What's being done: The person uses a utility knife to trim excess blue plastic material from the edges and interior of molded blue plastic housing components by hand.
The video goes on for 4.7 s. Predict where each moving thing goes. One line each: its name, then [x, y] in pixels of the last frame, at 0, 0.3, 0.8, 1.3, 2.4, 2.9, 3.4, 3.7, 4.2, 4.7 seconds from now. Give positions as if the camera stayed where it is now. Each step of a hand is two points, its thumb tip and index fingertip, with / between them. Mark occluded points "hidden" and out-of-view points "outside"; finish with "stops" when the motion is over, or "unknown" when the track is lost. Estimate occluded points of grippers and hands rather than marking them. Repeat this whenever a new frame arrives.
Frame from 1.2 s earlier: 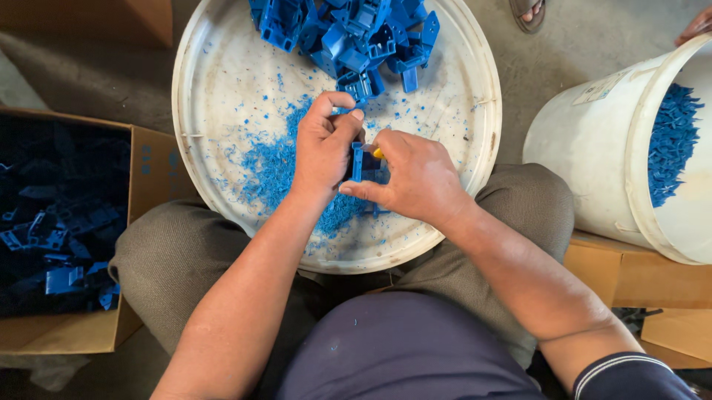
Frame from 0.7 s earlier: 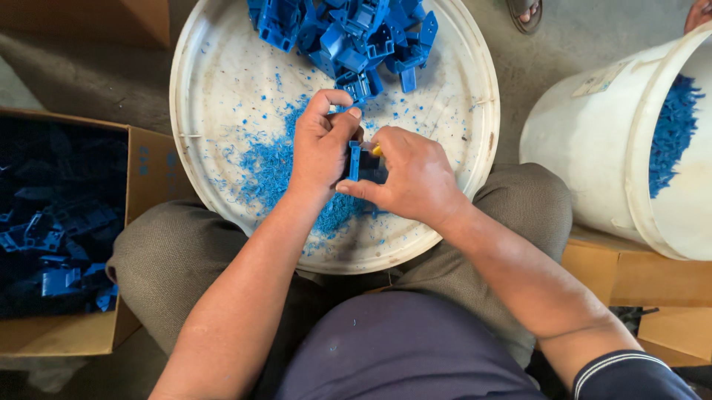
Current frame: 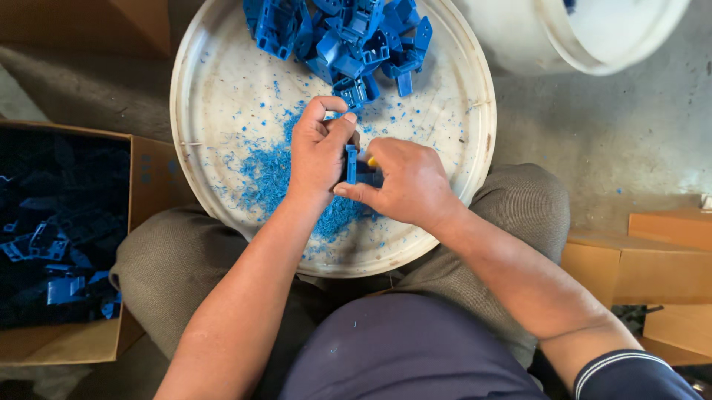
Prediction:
blue plastic housing: [354, 166] [354, 165] [353, 163] [352, 154] [357, 150] [358, 152] [364, 144] [353, 145] [357, 131] [352, 141]
yellow utility knife: [373, 162] [371, 166] [371, 169] [374, 172] [380, 145] [380, 149] [382, 162] [380, 163] [383, 149] [383, 154]
left hand: [353, 118]/[347, 111] [353, 117]/[347, 110] [349, 114]/[341, 109] [340, 112]/[336, 111] [338, 107]/[344, 142] [346, 108]/[351, 144] [353, 107]/[346, 142] [338, 104]/[336, 134] [345, 128]/[344, 129] [338, 106]/[346, 124]
right hand: [339, 194]/[374, 167] [338, 194]/[375, 171] [337, 192]/[376, 175] [343, 183]/[378, 175] [344, 188]/[379, 146] [343, 190]/[379, 151] [353, 176]/[380, 171] [353, 180]/[383, 174] [352, 165]/[387, 163] [352, 173]/[383, 159]

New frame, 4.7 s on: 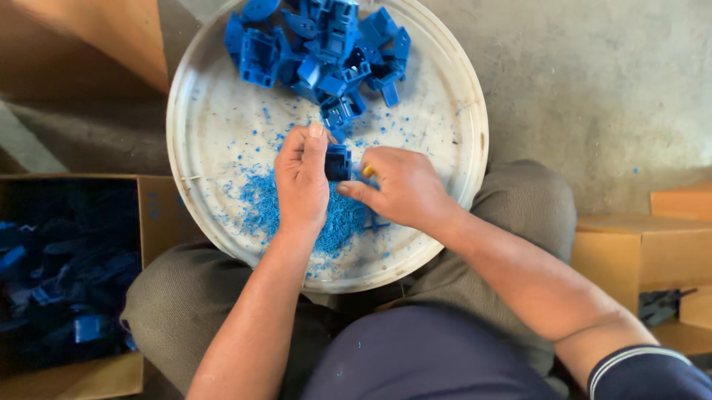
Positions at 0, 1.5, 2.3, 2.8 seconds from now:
yellow utility knife: [368, 171] [362, 177] [359, 178] [358, 182]
right hand: [340, 193]/[369, 176] [334, 207]/[368, 181] [333, 209]/[364, 183] [333, 213]/[363, 187]

